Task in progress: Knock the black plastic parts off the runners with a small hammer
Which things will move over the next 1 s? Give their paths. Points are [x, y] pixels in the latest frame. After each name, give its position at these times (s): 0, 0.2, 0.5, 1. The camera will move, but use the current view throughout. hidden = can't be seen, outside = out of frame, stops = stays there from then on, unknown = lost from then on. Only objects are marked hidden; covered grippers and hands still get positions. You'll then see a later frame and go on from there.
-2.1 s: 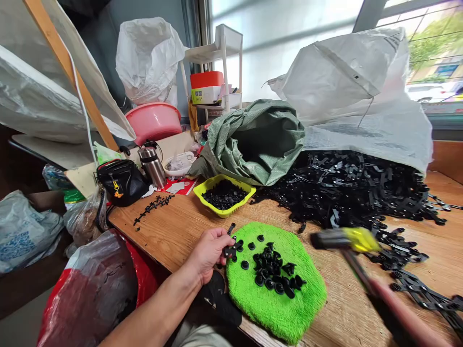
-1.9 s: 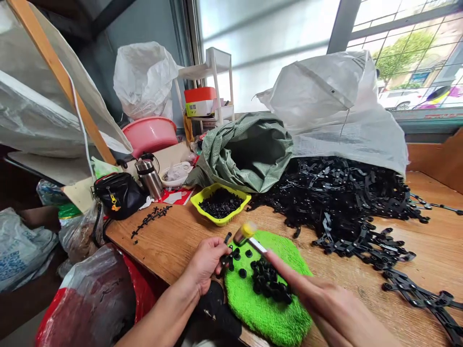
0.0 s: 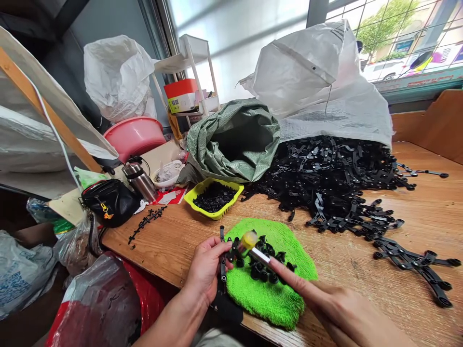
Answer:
small hammer with yellow head: [263, 258] [271, 244] [264, 247] [256, 264]

